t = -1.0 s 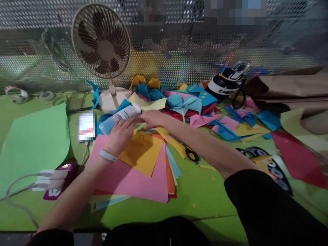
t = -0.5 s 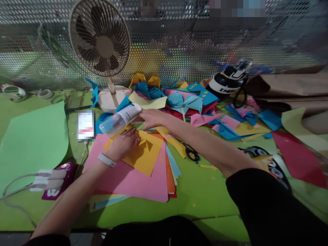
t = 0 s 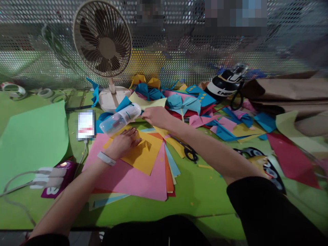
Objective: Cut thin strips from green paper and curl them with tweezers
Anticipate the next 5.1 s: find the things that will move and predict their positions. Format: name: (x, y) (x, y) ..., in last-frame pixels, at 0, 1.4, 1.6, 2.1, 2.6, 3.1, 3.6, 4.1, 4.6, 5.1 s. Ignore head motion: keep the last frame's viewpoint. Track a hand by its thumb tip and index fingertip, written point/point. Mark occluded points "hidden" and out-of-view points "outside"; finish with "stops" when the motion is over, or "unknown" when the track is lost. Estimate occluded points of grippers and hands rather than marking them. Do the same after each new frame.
green paper rectangle: hidden (141, 187) (144, 184) (144, 173) stops
yellow paper sheet: (139, 151) (146, 143) stops
left hand: (141, 140)/(140, 133) (128, 205)/(137, 196) (128, 200)/(139, 192) (131, 191)/(134, 187) (133, 184)/(128, 184) (124, 181)/(120, 176) (161, 228)/(152, 184) (161, 226)/(150, 182) (162, 225)/(150, 180) (161, 223)/(151, 180)
right hand: (145, 118)/(143, 119) (153, 201)/(142, 170) (157, 205)/(147, 171) (157, 191)/(155, 183) (157, 180)/(160, 181) (156, 179)/(161, 179) (157, 180)/(161, 180) (157, 183)/(161, 180) (158, 180)/(163, 181) (173, 177)/(179, 178)

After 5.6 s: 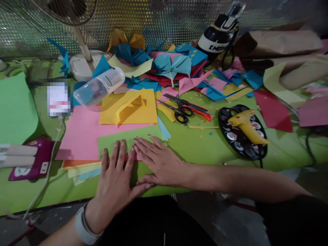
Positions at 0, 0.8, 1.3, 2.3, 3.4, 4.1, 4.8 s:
green paper rectangle: (130, 142) (129, 141) (129, 141) (128, 143) (129, 143) (126, 141) (121, 139)
red and black utility knife: (195, 108) (195, 108) (195, 108) (195, 108) (195, 108) (195, 108) (202, 101)
left hand: (149, 184)/(135, 150) (149, 184)/(136, 148) (173, 185)/(141, 144) (133, 154)/(123, 158) (112, 159)/(93, 170) (143, 174)/(144, 144) (141, 168)/(144, 140)
right hand: (136, 184)/(133, 148) (156, 170)/(146, 145) (152, 179)/(138, 152) (139, 153)/(143, 152) (156, 155)/(166, 149) (167, 148)/(175, 143) (195, 99)/(197, 98)

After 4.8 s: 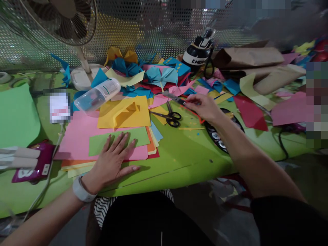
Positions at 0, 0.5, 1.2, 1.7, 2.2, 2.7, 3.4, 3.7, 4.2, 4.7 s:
red and black utility knife: (189, 106) (168, 135) (165, 140) (165, 140) (166, 142) (162, 142) (158, 142) (158, 143) (153, 143) (152, 145)
right hand: (183, 105)/(184, 104) (167, 146)/(161, 132) (167, 145)/(158, 135) (173, 140)/(159, 138) (176, 142)/(160, 140) (175, 143)/(156, 141) (169, 144)/(152, 140) (167, 145)/(152, 141) (159, 148)/(151, 145) (160, 148)/(150, 146)

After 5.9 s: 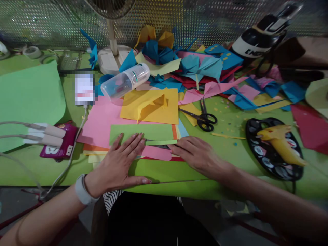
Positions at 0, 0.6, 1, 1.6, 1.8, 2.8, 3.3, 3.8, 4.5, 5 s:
red and black utility knife: (168, 146) (169, 144) (164, 144) (160, 144) (160, 145) (152, 146) (150, 147) (144, 147) (139, 148) (138, 148)
right hand: (177, 152)/(167, 147) (180, 150)/(170, 144) (174, 150)/(165, 144) (170, 150)/(161, 144) (170, 151)/(160, 145) (161, 151)/(153, 146) (159, 151)/(151, 146) (154, 151)/(146, 147) (150, 151)/(141, 147) (148, 151)/(139, 147)

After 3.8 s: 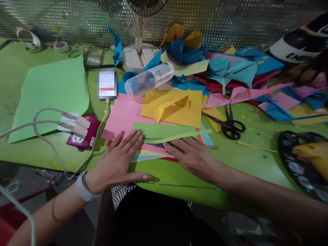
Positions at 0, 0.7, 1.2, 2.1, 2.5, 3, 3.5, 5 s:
green paper rectangle: (166, 132) (166, 132) (165, 132) (173, 129) (177, 127) stops
thin green paper strip: (169, 139) (169, 139) (169, 139) (169, 139) (169, 139) (163, 134) (175, 128) (166, 116)
red and black utility knife: (163, 146) (158, 146) (158, 146) (154, 147) (155, 155) (163, 153) (172, 152) (180, 146)
black-handled scissors: (227, 125) (227, 125) (227, 125) (227, 125) (227, 125) (227, 125) (227, 125) (201, 125)
left hand: (148, 180)/(148, 137) (141, 174)/(143, 135) (140, 176)/(141, 135) unknown
right hand: (174, 151)/(165, 146) (171, 151)/(160, 146) (168, 150)/(159, 145) (166, 150)/(155, 146) (162, 152)/(154, 147) (168, 146)/(162, 146) (176, 143)/(170, 142) (202, 125)/(201, 133)

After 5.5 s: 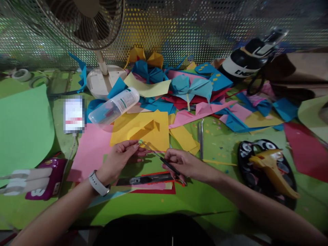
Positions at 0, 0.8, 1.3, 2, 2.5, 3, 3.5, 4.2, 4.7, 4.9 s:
left hand: (140, 145)/(141, 143) (141, 146)/(144, 150) (140, 146)/(143, 150) (141, 147)/(145, 152) stops

